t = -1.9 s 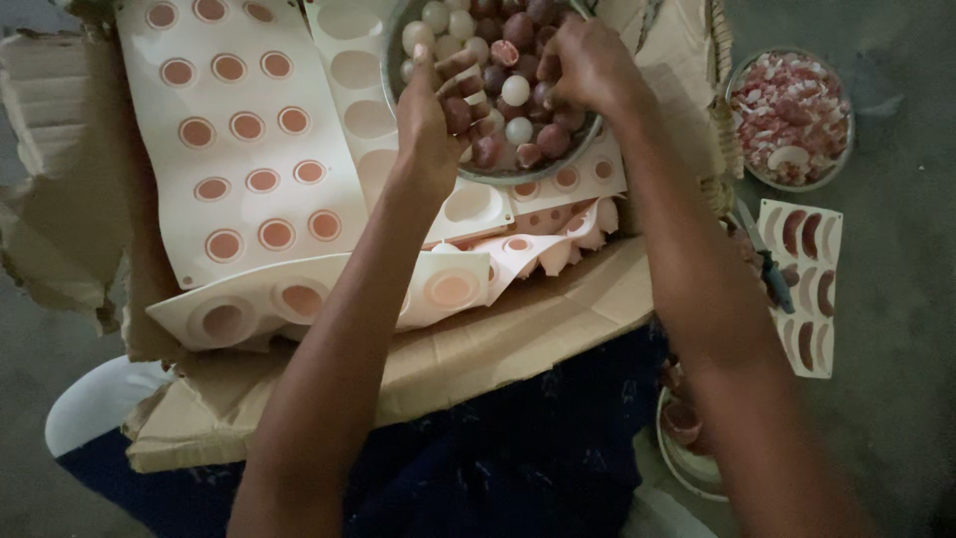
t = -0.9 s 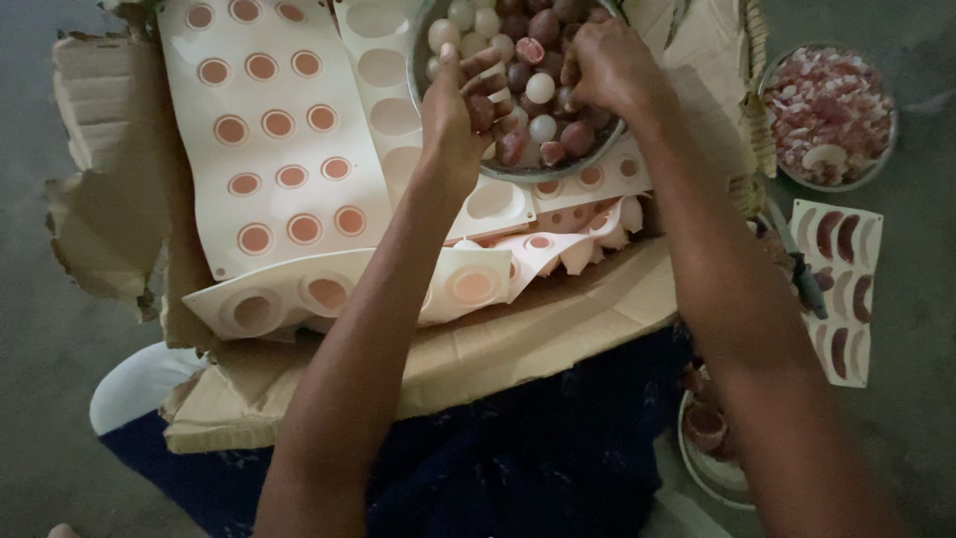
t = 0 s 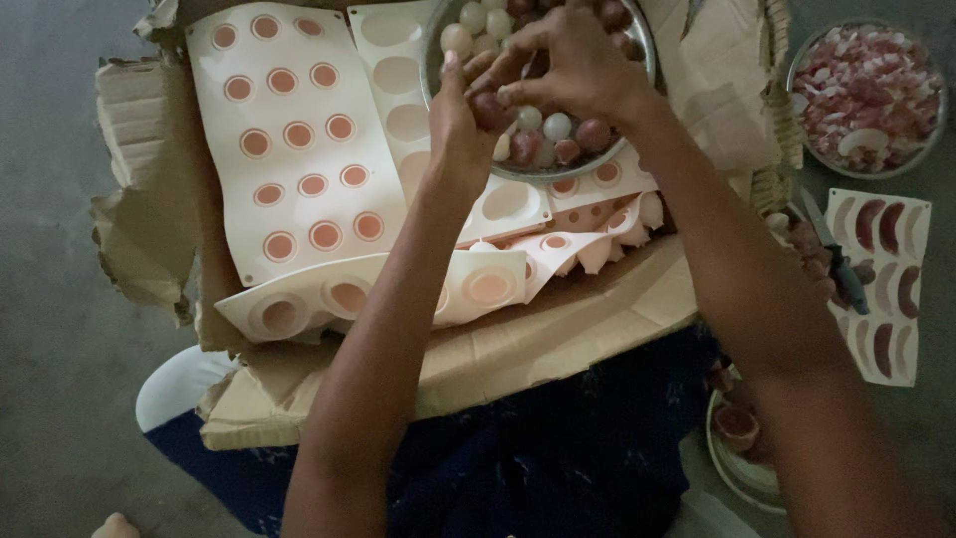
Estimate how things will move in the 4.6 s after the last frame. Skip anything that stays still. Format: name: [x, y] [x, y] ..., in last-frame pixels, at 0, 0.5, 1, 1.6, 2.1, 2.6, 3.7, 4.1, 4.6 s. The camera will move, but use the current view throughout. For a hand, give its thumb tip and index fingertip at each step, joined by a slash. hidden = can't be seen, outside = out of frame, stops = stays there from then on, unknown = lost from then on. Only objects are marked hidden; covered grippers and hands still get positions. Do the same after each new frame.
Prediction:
dark red ball: [488, 109] [498, 61] hidden hidden hidden hidden hidden hidden hidden
right hand: [504, 98]/[497, 71] [507, 74]/[504, 46] [571, 1]/[576, 5] [591, 55]/[600, 34] [586, 66]/[599, 44] [590, 65]/[606, 35] [599, 61]/[621, 29] [600, 40]/[610, 21] [608, 51]/[635, 8]

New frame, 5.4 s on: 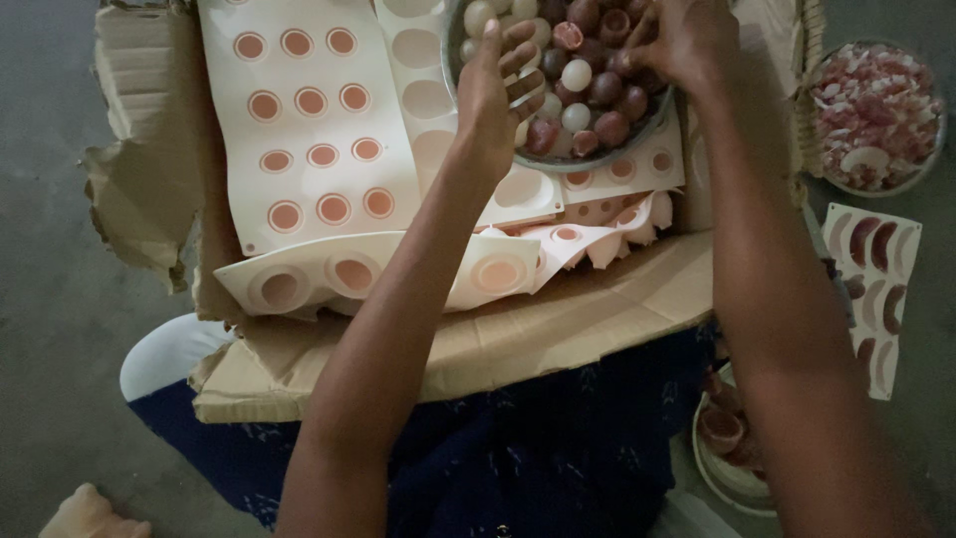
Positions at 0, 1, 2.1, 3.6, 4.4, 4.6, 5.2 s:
left hand: [490, 28]/[531, 27] [527, 76]/[518, 55] [507, 114]/[515, 116] [504, 125]/[515, 119] [502, 120]/[511, 120] stops
right hand: [628, 59]/[650, 35] [620, 66]/[641, 48] [616, 69]/[642, 20] [621, 67]/[621, 53] [594, 102]/[607, 71] [599, 105]/[601, 79] [596, 104]/[594, 75]

